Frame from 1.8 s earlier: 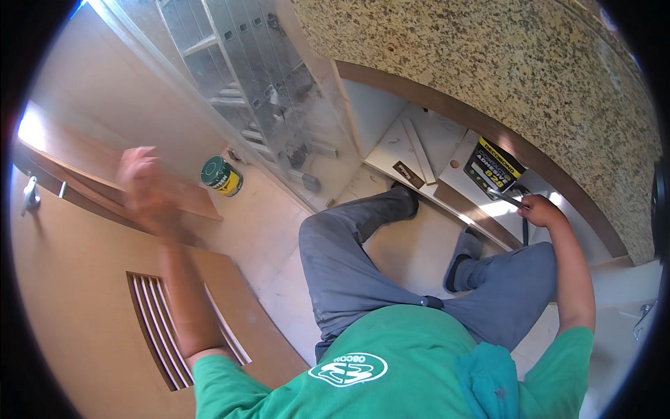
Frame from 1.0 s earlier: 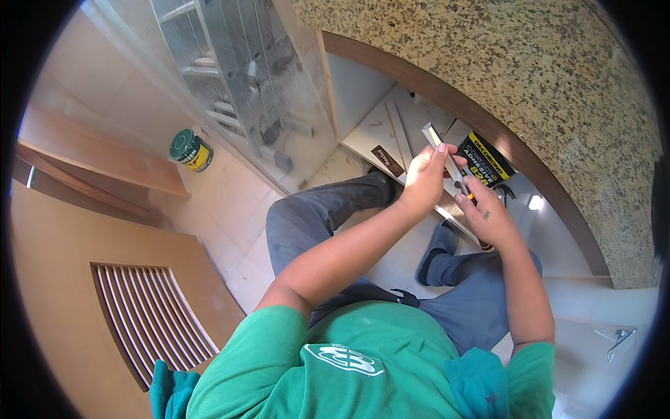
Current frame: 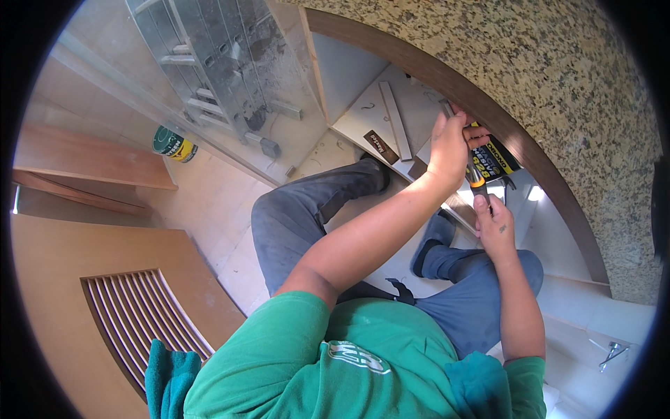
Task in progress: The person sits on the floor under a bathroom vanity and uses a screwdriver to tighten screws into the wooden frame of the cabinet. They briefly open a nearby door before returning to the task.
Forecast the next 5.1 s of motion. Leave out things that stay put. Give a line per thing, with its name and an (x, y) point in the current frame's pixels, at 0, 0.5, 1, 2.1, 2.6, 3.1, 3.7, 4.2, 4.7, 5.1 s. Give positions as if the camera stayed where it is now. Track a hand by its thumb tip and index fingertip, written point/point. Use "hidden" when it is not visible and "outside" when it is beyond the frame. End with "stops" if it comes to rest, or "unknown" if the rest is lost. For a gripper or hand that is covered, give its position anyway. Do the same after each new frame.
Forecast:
metal file with black and yellow handle: (470, 166) (470, 163) (469, 157) (474, 160) (470, 154) (472, 156) (462, 145) (467, 155) (471, 150) (474, 150)
left hand: (458, 113)/(465, 109) (469, 130)/(465, 108) (467, 121)/(472, 103) (474, 130)/(479, 134) (478, 144)/(479, 143) (476, 146)/(479, 147) (470, 144)/(472, 142) (445, 120)/(474, 139) (450, 122)/(479, 150) (449, 118)/(480, 145)
right hand: (477, 195)/(478, 214) (476, 191)/(477, 212) (476, 187)/(475, 208) (482, 183)/(483, 203) (482, 181)/(484, 202) (480, 182)/(480, 203) (471, 177)/(470, 190) (471, 173)/(467, 188) (487, 175)/(477, 180) (487, 173)/(479, 181)

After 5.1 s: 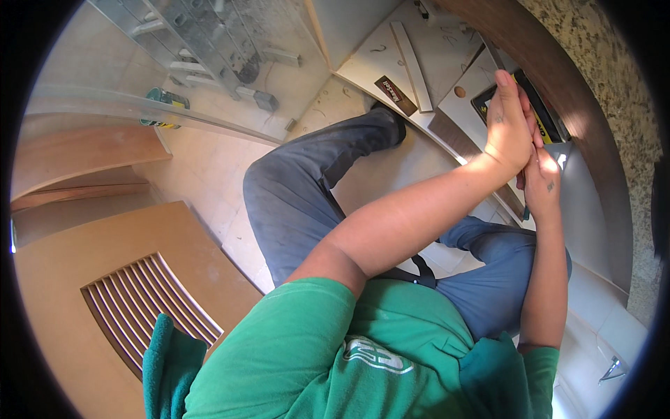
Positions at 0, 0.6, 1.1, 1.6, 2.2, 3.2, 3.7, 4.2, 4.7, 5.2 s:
metal file with black and yellow handle: (515, 113) (526, 122) (531, 118) (537, 125) (535, 129) (537, 126) (526, 114) (527, 116) (512, 99) (509, 93)
left hand: (493, 71)/(524, 109) (505, 76)/(530, 117) (509, 75)/(538, 116) (518, 82)/(543, 116) (513, 79)/(537, 128) (515, 77)/(537, 119) (500, 63)/(529, 105) (497, 65)/(528, 109) (480, 48)/(515, 91) (472, 40)/(511, 85)
right hand: (527, 142)/(514, 147) (535, 150)/(521, 171) (543, 151)/(530, 172) (544, 154)/(533, 176) (541, 157)/(526, 174) (542, 148)/(530, 170) (535, 139)/(525, 165) (538, 138)/(527, 167) (524, 125)/(519, 157) (520, 119)/(515, 153)

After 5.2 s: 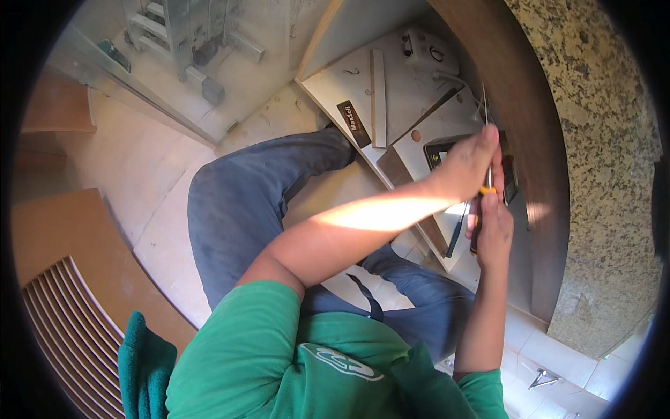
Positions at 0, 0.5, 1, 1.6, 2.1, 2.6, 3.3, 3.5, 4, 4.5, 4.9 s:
metal file with black and yellow handle: (490, 169) (483, 161) (490, 211) (492, 226) (497, 237) (500, 233) (502, 231) (500, 233) (496, 226) (489, 225) (489, 221)
left hand: (487, 122)/(494, 163) (482, 118)/(490, 158) (498, 177)/(496, 208) (505, 197)/(496, 224) (512, 214)/(500, 230) (512, 222)/(502, 224) (511, 222)/(501, 226) (512, 223)/(502, 226) (508, 218)/(500, 219) (506, 216)/(500, 221) (508, 216)/(502, 215)
right hand: (489, 191)/(472, 213) (485, 184)/(467, 207) (474, 236)/(467, 243) (475, 250)/(463, 253) (490, 255)/(470, 263) (493, 255)/(477, 259) (497, 254)/(481, 261) (495, 253)/(479, 259) (486, 246)/(475, 251) (481, 244)/(473, 252) (482, 240)/(474, 249)

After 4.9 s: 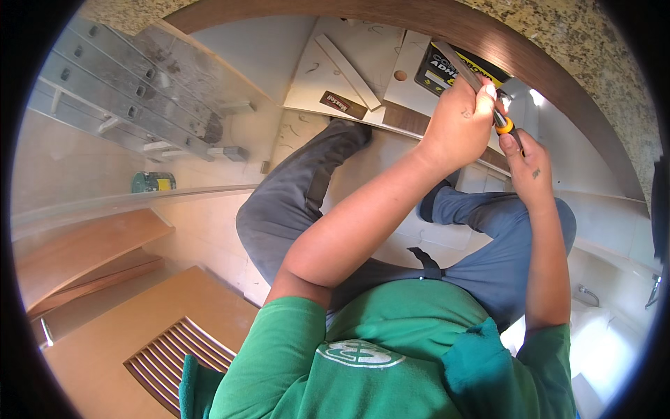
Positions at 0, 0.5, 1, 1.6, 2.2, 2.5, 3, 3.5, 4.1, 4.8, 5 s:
metal file with black and yellow handle: (491, 108) (496, 110) (482, 101) (491, 106) (486, 108) (488, 109) (477, 103) (485, 103) (473, 92) (427, 71) (455, 100)
left hand: (495, 87)/(494, 91) (497, 88)/(499, 95) (483, 82)/(486, 88) (486, 80)/(492, 91) (485, 83)/(489, 92) (485, 83)/(488, 92) (478, 79)/(481, 87) (475, 74)/(484, 87) (466, 69)/(480, 82) (412, 42)/(428, 54) (448, 75)/(455, 82)
right hand: (501, 134)/(509, 147) (503, 135)/(512, 151) (491, 130)/(502, 145) (498, 131)/(504, 139) (493, 134)/(500, 147) (494, 133)/(501, 147) (489, 131)/(501, 149) (491, 125)/(502, 145) (486, 119)/(500, 140) (449, 98)/(471, 114) (472, 128)/(488, 143)

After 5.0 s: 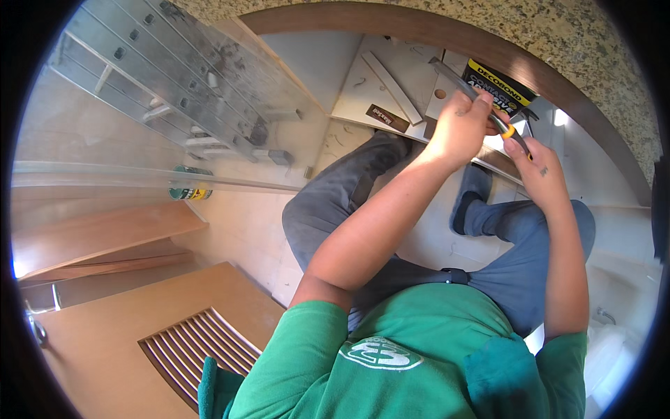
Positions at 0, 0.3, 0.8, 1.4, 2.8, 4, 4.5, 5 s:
metal file with black and yellow handle: (491, 115) (501, 119) (498, 115) (489, 109) (465, 91) (485, 109) (476, 100) (471, 93)
left hand: (486, 93)/(491, 99) (498, 94)/(501, 101) (494, 92)/(496, 96) (487, 84)/(491, 92) (457, 68)/(465, 77) (476, 81)/(480, 89) (469, 76)/(473, 83) (461, 70)/(464, 77)
right hand: (505, 141)/(519, 156) (515, 148)/(521, 162) (510, 142)/(519, 157) (507, 136)/(514, 149) (487, 118)/(499, 129) (498, 133)/(505, 144) (492, 127)/(502, 137) (489, 120)/(501, 135)

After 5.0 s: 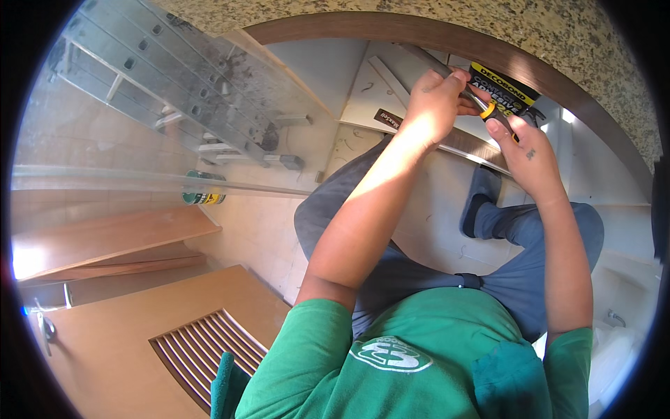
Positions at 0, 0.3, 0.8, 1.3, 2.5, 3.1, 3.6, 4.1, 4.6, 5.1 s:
metal file with black and yellow handle: (471, 95) (455, 81) (468, 99) (470, 102) (472, 103) (468, 94) (470, 93) (477, 94) (470, 93) (465, 93)
left hand: (459, 72)/(464, 79) (442, 58)/(448, 64) (467, 79)/(469, 83) (455, 74)/(469, 84) (445, 63)/(456, 63) (415, 52)/(452, 58) (412, 49)/(454, 56) (424, 57)/(465, 69) (418, 55)/(457, 67) (407, 55)/(451, 65)
right hand: (490, 122)/(505, 137) (476, 106)/(495, 123) (489, 124)/(497, 133) (487, 131)/(490, 132) (481, 120)/(487, 141) (482, 113)/(481, 129) (481, 109)/(485, 127) (489, 112)/(485, 118) (483, 107)/(479, 116) (478, 107)/(477, 120)

